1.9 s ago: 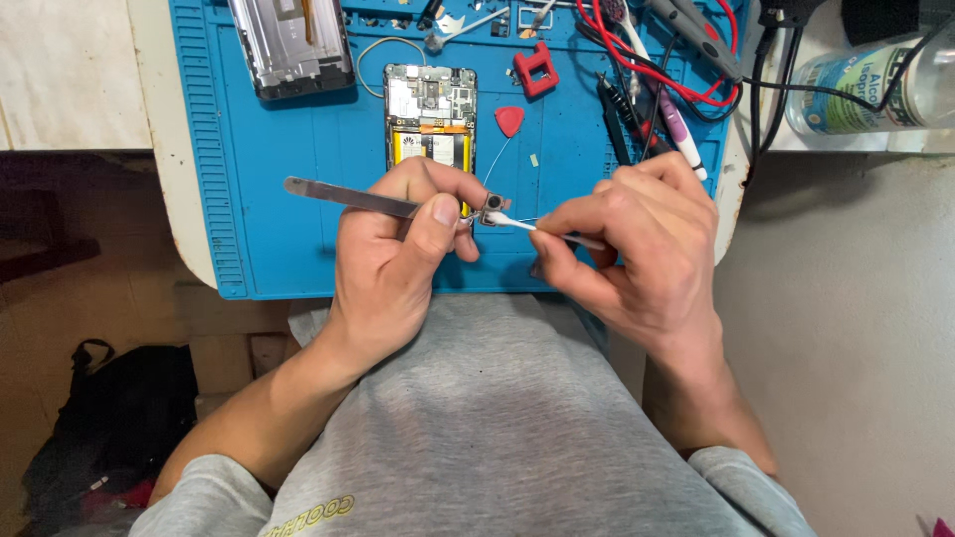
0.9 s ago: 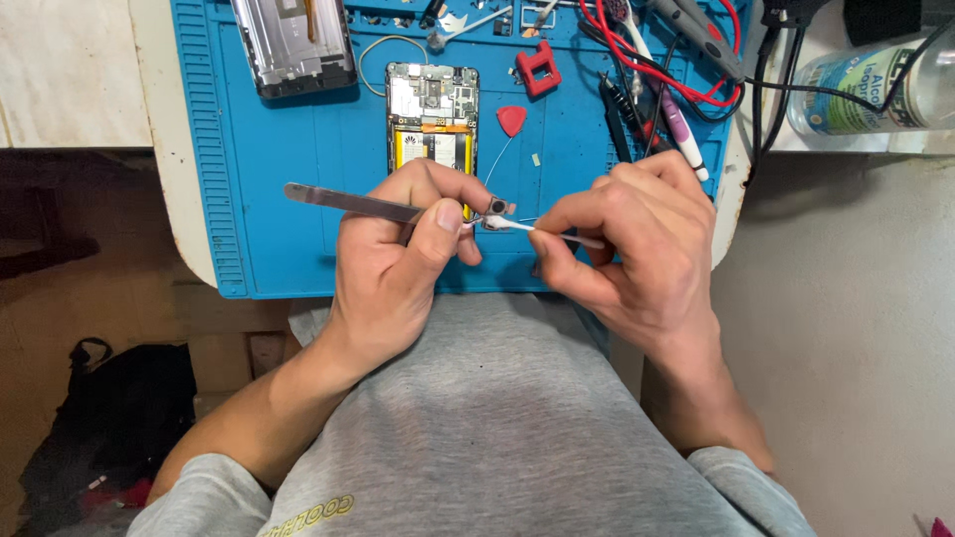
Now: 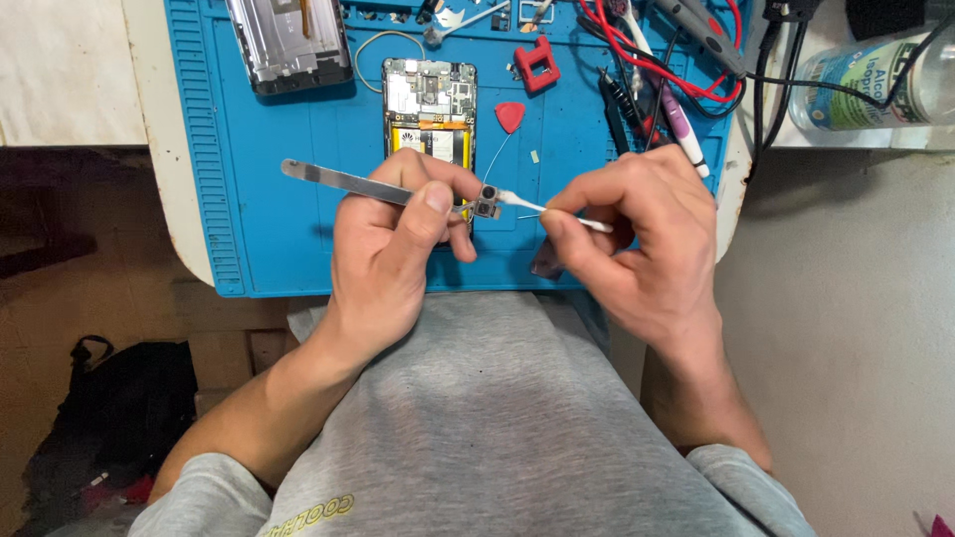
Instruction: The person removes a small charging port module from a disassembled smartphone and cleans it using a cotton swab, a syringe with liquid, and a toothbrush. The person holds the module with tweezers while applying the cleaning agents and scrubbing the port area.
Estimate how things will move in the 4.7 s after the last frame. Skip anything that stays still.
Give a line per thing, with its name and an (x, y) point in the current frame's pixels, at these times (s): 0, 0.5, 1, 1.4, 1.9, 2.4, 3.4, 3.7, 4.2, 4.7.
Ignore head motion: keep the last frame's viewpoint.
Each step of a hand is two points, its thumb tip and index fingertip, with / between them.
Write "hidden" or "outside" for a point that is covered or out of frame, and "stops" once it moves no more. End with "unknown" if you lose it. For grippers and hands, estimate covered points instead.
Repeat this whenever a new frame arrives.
metal tweezers: (376, 191) (377, 197) (378, 201) (357, 198) (354, 196) (370, 209) (379, 219) (382, 224) (382, 227) (391, 241)
small phone module: (486, 201) (490, 208) (493, 208) (479, 207) (474, 216) (494, 219) (499, 214) (502, 219) (503, 223) (537, 233)
white cotton swab: (555, 212) (539, 219) (537, 220) (551, 196) (565, 186) (582, 177) (561, 201) (567, 199) (570, 203) (624, 229)
left hand: (440, 184)/(450, 226) (443, 190)/(459, 227) (447, 192)/(478, 209) (423, 193)/(428, 237) (414, 196)/(427, 236) (443, 207)/(445, 248) (443, 216)/(454, 243) (449, 221)/(456, 249) (451, 224)/(457, 252) (456, 236)/(466, 219)
right hand: (546, 208)/(559, 213) (525, 216)/(541, 221) (521, 214)/(538, 219) (560, 195)/(559, 195) (575, 184)/(575, 190) (590, 193)/(559, 201) (511, 219)/(517, 203) (517, 217)/(522, 205) (514, 223)/(528, 216) (573, 252)/(568, 238)

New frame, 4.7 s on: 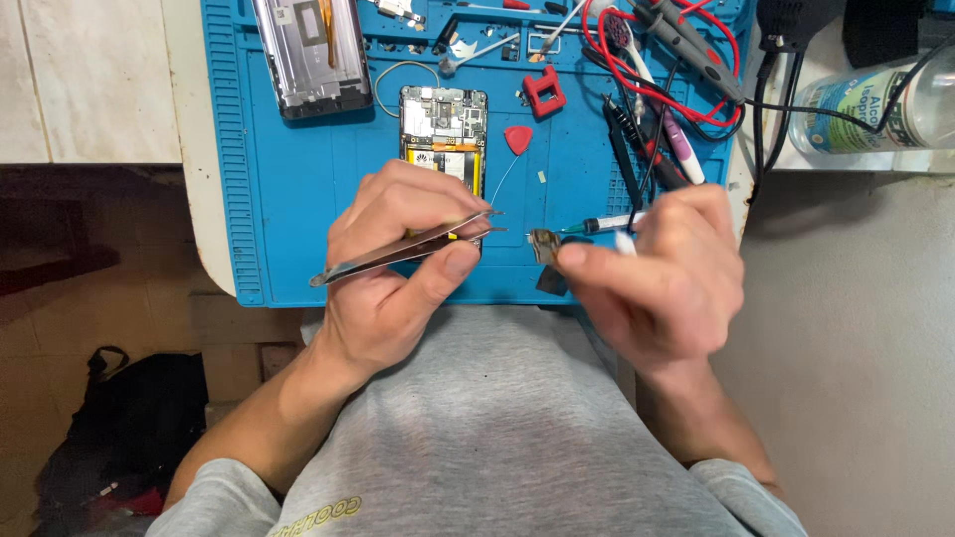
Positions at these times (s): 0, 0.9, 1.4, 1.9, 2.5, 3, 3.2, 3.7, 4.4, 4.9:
metal tweezers: (407, 249) (420, 270) (425, 260) (423, 261) (405, 223) (401, 219) (399, 218) (397, 216) stops
small phone module: (543, 245) (552, 272) (546, 271) (536, 269) (507, 226) (496, 218) (493, 217) (495, 211) (487, 212) (486, 214)
white cotton swab: (625, 242) (647, 310) (631, 319) (619, 319) (629, 233) (536, 230) (538, 224) (530, 233) (546, 225) (604, 182)
left hand: (467, 245)/(477, 231) (488, 274)/(504, 285) (484, 264)/(501, 290) (486, 259)/(499, 301) (458, 205)/(481, 262) (453, 201)/(482, 253) (452, 200)/(481, 252) (448, 197)/(479, 252) (442, 194)/(470, 250) (442, 196)/(466, 249)
right hand: (577, 263)/(572, 250) (577, 266)/(583, 287) (563, 270)/(564, 295) (548, 269)/(551, 289) (584, 276)/(580, 252) (538, 240)/(544, 217) (541, 233)/(546, 216) (529, 240)/(534, 229) (554, 235)/(555, 224) (603, 186)/(602, 175)

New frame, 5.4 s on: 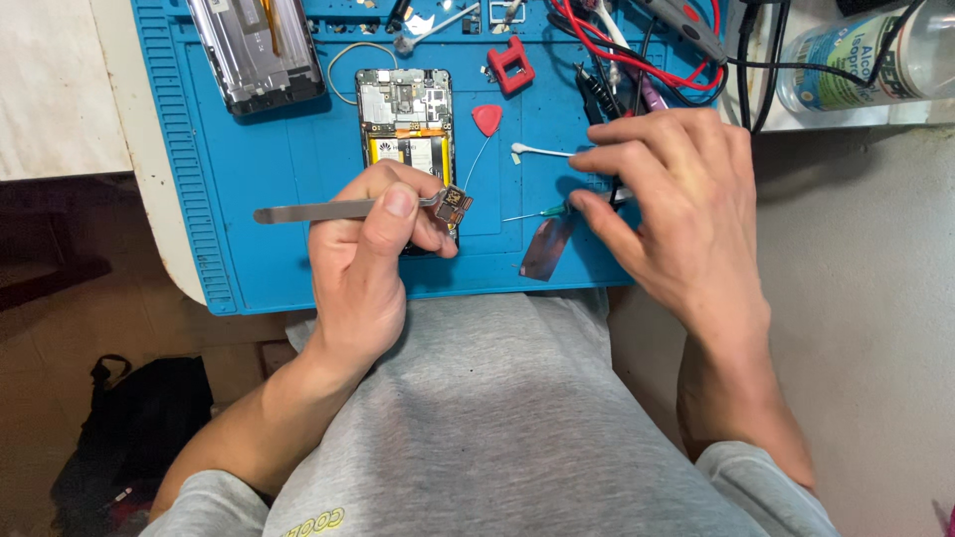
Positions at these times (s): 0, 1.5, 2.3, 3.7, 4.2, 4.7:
metal tweezers: (349, 209) (342, 210) (334, 206) (330, 205) (328, 203) (341, 196)
small phone module: (451, 206) (446, 203) (439, 200) (434, 197) (435, 198) (453, 194)
syringe with green needle hub: (573, 206) (604, 225) (580, 231) (594, 220) (633, 212) (647, 220)
right hand: (574, 188)/(584, 159) (592, 231)/(612, 193) (572, 224)/(585, 212) (574, 221)/(604, 205) (640, 215)/(677, 200) (685, 217)/(695, 199)

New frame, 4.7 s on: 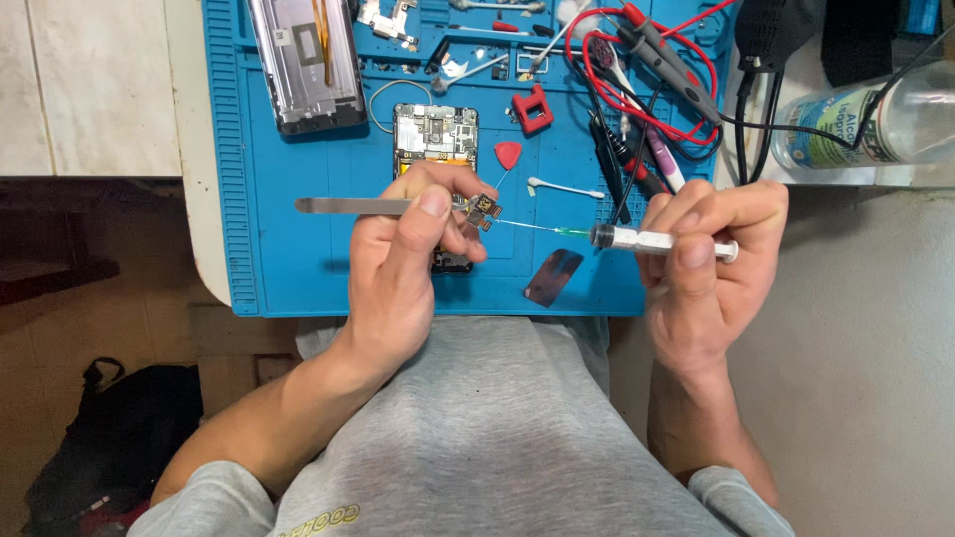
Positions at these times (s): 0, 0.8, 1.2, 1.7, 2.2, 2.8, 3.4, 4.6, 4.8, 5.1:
metal tweezers: (382, 206) (380, 204) (381, 204) (382, 204) (377, 207) (414, 204) (413, 204) (392, 207) (395, 205) (400, 203)
small phone module: (480, 212) (476, 210) (478, 211) (476, 207) (470, 209) (503, 214) (503, 215) (485, 213) (488, 209) (491, 202)
syringe with green needle hub: (654, 242) (660, 246) (650, 245) (668, 235) (563, 239) (572, 199) stops
purple and white toothbrush: (655, 143) (655, 143) (655, 143) (655, 143) (655, 143) (653, 143) (653, 139) (829, 226) (949, 113) (744, 181)
left hand: (436, 195)/(465, 259) (433, 193)/(462, 253) (433, 193)/(463, 252) (433, 190)/(458, 253) (423, 194)/(450, 252) (462, 195)/(480, 255) (465, 193)/(478, 252) (442, 196)/(464, 259) (444, 192)/(468, 255) (444, 188)/(475, 252)
right hand: (686, 242)/(695, 230) (692, 244)/(708, 235) (681, 242)/(696, 234) (692, 238)/(720, 229) (564, 233)/(586, 222) (683, 199)/(699, 194) (683, 190)/(704, 193) outside/(920, 290) (933, 233)/(925, 226) (652, 288)/(644, 272)

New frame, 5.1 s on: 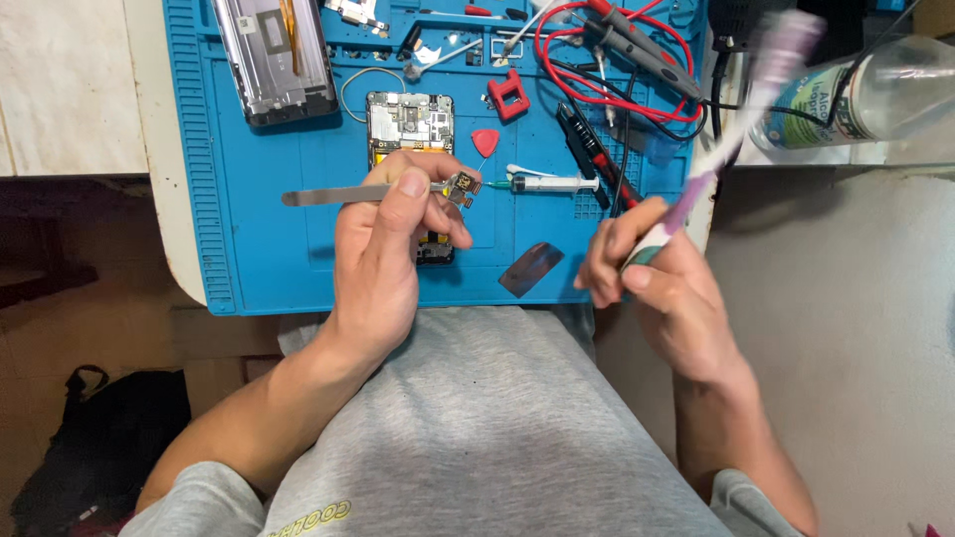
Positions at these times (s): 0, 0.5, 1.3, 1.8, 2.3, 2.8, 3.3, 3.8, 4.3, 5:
metal tweezers: (367, 192) (368, 196) (364, 199) (365, 206) (364, 211) (369, 207) (364, 204) (362, 202) (357, 203) (355, 211)
purple and white toothbrush: (713, 161) (579, 241) (559, 245) (545, 257) (559, 242) (543, 256) (559, 254) (574, 242) (565, 250) (544, 260)
left hand: (411, 176)/(448, 241) (409, 179)/(446, 233) (413, 183)/(450, 236) (416, 190)/(452, 242) (417, 194)/(453, 246) (422, 192)/(454, 245) (412, 188)/(449, 240) (413, 185)/(447, 240) (409, 186)/(443, 240) (411, 196)/(442, 245)
right hand: (625, 272)/(619, 257) (598, 262)/(565, 255) (566, 253)/(569, 271) (555, 264)/(567, 286) (566, 251)/(572, 272) (554, 267)/(564, 287) (563, 262)/(571, 282) (576, 252)/(583, 273) (572, 265)/(578, 288) (554, 272)/(563, 293)

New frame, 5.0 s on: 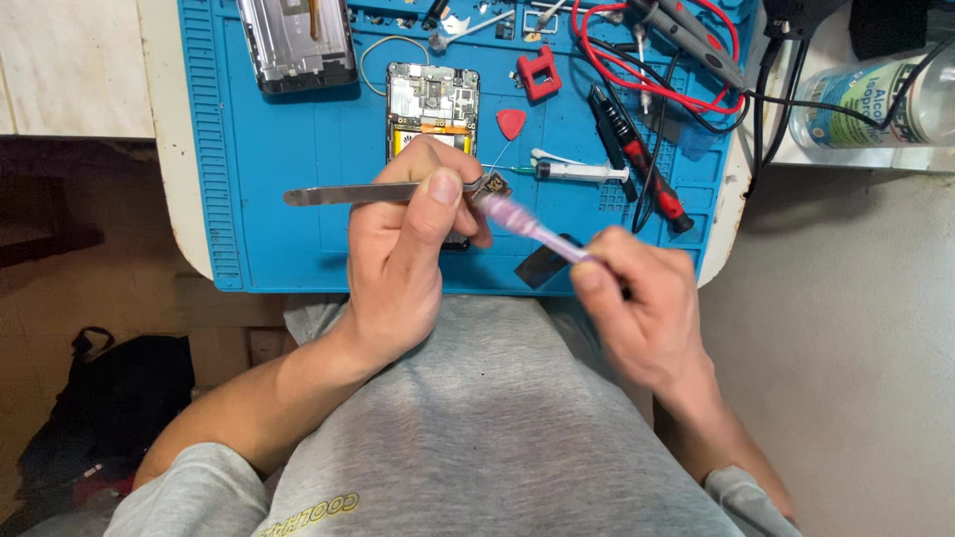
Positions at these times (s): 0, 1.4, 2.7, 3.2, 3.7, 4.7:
metal tweezers: (380, 192) (379, 185) (380, 190) (385, 194) (382, 192) (387, 218)
small phone module: (492, 188) (488, 185) (484, 195) (490, 193) (517, 175) (517, 175)
purple and white toothbrush: (576, 255) (592, 240) (592, 244) (574, 263) (581, 255) (571, 137)
left hand: (442, 179)/(470, 234) (436, 170)/(463, 230) (441, 175)/(469, 230) (443, 178)/(472, 229) (442, 179)/(472, 230) (439, 198)/(399, 195)
right hand: (584, 268)/(589, 289) (598, 248)/(598, 270) (592, 256)/(600, 272) (573, 269)/(588, 289) (583, 264)/(595, 283) (519, 204)/(537, 177)

